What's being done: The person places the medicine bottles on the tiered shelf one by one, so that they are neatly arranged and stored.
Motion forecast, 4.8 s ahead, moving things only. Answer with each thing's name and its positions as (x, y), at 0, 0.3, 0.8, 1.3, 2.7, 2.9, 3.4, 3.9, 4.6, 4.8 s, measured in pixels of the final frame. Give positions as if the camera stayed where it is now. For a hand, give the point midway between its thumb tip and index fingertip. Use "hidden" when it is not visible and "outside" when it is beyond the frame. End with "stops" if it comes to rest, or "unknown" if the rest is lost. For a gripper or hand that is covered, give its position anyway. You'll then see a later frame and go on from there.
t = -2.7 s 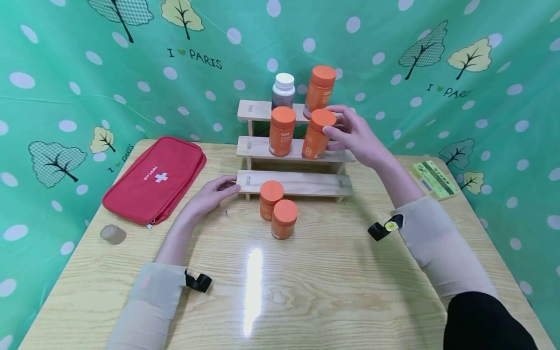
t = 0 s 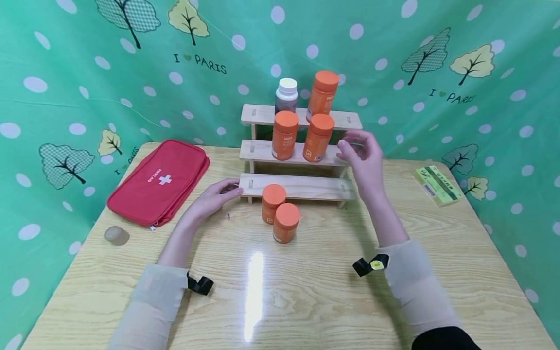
orange medicine bottle: (286, 223) (286, 223) (286, 223) (286, 223) (286, 224) (286, 225) (292, 221) (304, 208) (317, 182) (320, 178)
right hand: (341, 136) (331, 154) (307, 188) (289, 210) (283, 219) (283, 220) (288, 215) (303, 200) (318, 172) (320, 168)

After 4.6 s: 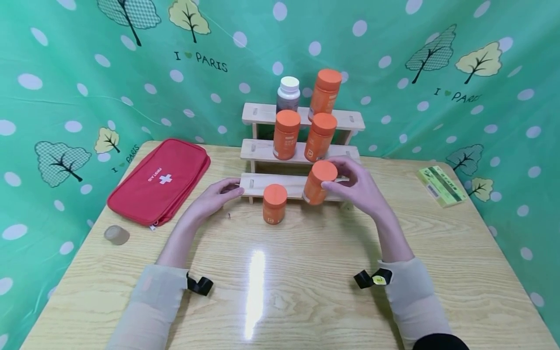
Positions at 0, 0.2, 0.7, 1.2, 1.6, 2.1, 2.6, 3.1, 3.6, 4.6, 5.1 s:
right hand: (320, 172) (322, 168) (321, 166) (319, 165) (319, 164) (319, 165) (319, 165) (325, 162) (340, 157) (279, 188) (273, 194)

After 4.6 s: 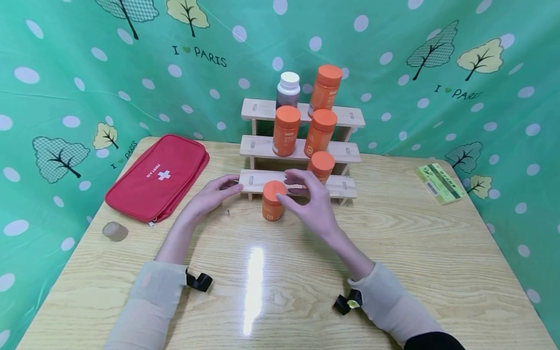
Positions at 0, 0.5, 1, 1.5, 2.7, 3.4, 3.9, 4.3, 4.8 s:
orange medicine bottle: (274, 200) (274, 200) (274, 201) (274, 202) (279, 174) (282, 168) stops
right hand: (279, 185) (273, 191) (270, 194) (270, 195) (277, 166) (281, 158) stops

